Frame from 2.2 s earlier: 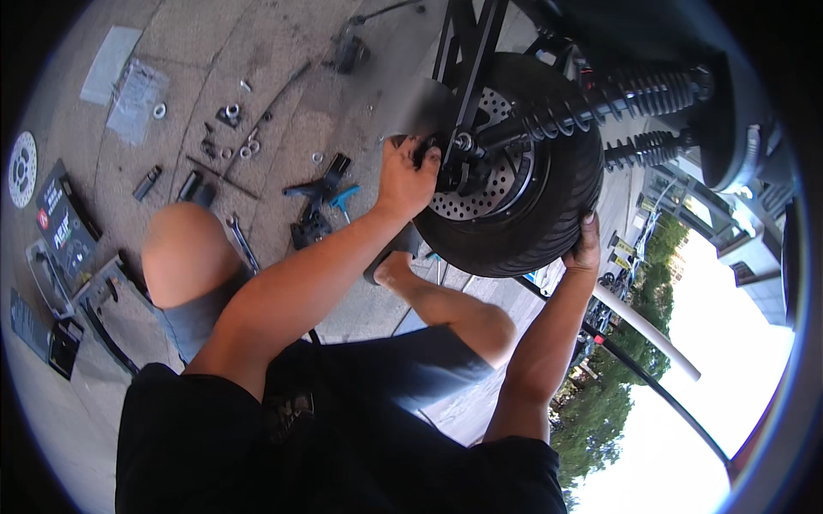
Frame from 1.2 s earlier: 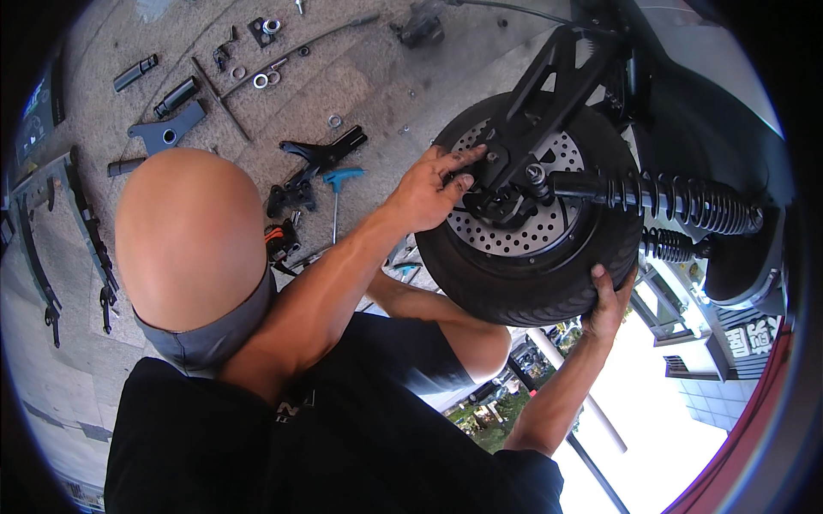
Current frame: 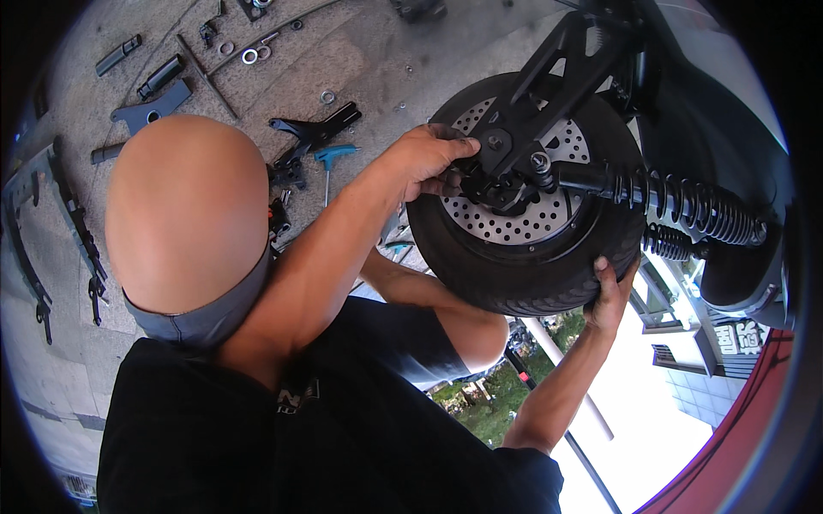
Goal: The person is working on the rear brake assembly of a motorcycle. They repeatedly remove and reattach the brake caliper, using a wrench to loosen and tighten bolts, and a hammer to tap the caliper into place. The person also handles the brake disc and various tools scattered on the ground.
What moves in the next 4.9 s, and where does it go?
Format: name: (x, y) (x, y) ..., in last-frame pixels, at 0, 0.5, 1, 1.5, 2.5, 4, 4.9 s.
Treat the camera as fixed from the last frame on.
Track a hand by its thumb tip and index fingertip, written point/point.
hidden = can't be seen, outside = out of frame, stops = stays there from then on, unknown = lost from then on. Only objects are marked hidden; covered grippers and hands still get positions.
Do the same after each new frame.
left hand: (480, 143)/(466, 145) (484, 135)/(482, 142) (490, 142)/(486, 142) (486, 150)/(483, 144) (485, 152)/(481, 151) (303, 124)/(313, 106) (270, 177)/(283, 160)
right hand: (600, 260)/(625, 235) (598, 260)/(623, 233) (597, 261)/(624, 237) (596, 262)/(624, 237) (597, 251)/(621, 229) (540, 290)/(582, 293) (543, 283)/(581, 291)

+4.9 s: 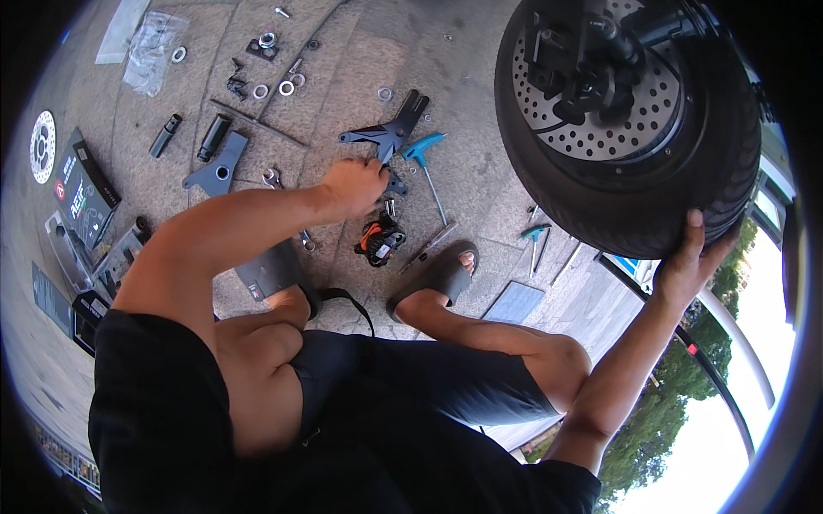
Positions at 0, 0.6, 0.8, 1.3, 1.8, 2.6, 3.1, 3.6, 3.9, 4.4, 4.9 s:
black caliper mounting bracket: (387, 182) (459, 126) (496, 95) (546, 106) (534, 126) (568, 119) (569, 120) (539, 208) (541, 266) (604, 238) (589, 127)
silver bolt: (390, 207) (390, 207) (390, 207) (390, 207) (390, 207) (390, 207) (390, 207) hidden hidden hidden (516, 70)
left hand: (367, 195)/(374, 175) (445, 153)/(444, 110) (490, 125)/(488, 84) (526, 118)/(547, 80) (516, 144)/(514, 119) (484, 131)/(482, 114) (332, 156)/(334, 143) (378, 212)/(391, 204) (370, 207)/(378, 200) (425, 94)/(422, 91) (497, 66)/(500, 61)
right hand: (690, 206)/(730, 204) (725, 256)/(750, 251) (655, 306)/(662, 265) (572, 154)/(570, 141) (571, 167)/(572, 165) (587, 162)/(594, 161) (584, 158)/(593, 159) (532, 223)/(538, 220) (491, 248)/(500, 242) (543, 221)/(545, 224) (599, 167)/(602, 170)

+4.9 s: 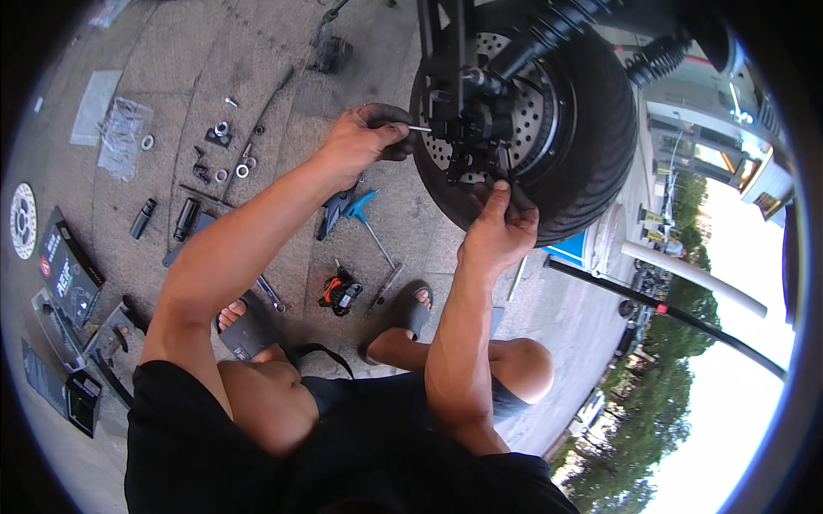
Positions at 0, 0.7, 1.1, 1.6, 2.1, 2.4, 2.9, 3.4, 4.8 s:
black caliper mounting bracket: (476, 158) (483, 157) (489, 155) (493, 146) (498, 156) (498, 148) (490, 142) (486, 141) (452, 149)
silver bolt: (418, 128) (420, 130) (428, 134) (429, 133) (432, 137) hidden hidden hidden (435, 129)
left hand: (405, 127)/(407, 122) (422, 139)/(429, 135) (431, 141)/(441, 143) (434, 139)/(444, 142) (433, 145)/(435, 143) (446, 144)/(442, 143) (450, 127)/(450, 138) (450, 124)/(454, 133) (435, 105)/(449, 117)
right hand: (500, 184)/(504, 186) (507, 189)/(521, 189) (505, 184)/(527, 171) (509, 178)/(531, 155) (512, 181)/(532, 163) (513, 174)/(535, 164) (509, 173)/(531, 158) (508, 170)/(530, 150) (436, 168)/(442, 163)

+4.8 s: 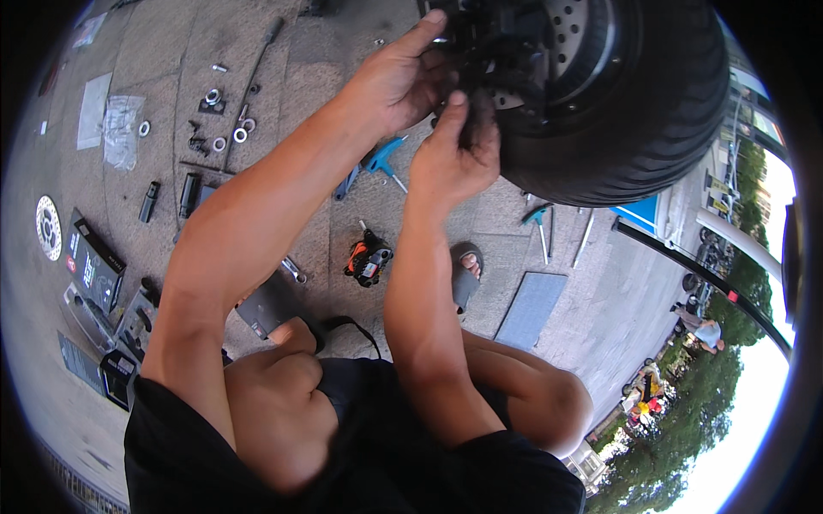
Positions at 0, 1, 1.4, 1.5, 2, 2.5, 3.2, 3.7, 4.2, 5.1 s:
black caliper mounting bracket: (478, 71) (495, 74) (491, 73) (486, 72) (487, 66) (483, 65) (493, 69) (483, 71) (476, 72) hidden
left hand: (440, 15)/(470, 32) (454, 25)/(457, 36) (446, 31)/(423, 53) (446, 29)/(424, 51) (443, 31)/(432, 53) (444, 33)/(441, 41) (440, 29)/(440, 32) (433, 24)/(433, 27) (433, 26)/(433, 27) (439, 30)/(437, 33)
right hand: (458, 96)/(468, 91) (473, 98)/(475, 104) (471, 99)/(474, 101) (470, 100)/(473, 101) (475, 100)/(484, 102) (477, 90)/(467, 77) (495, 91)/(486, 76) (492, 81)/(482, 62) (485, 78)/(473, 63) (482, 79)/(472, 66)

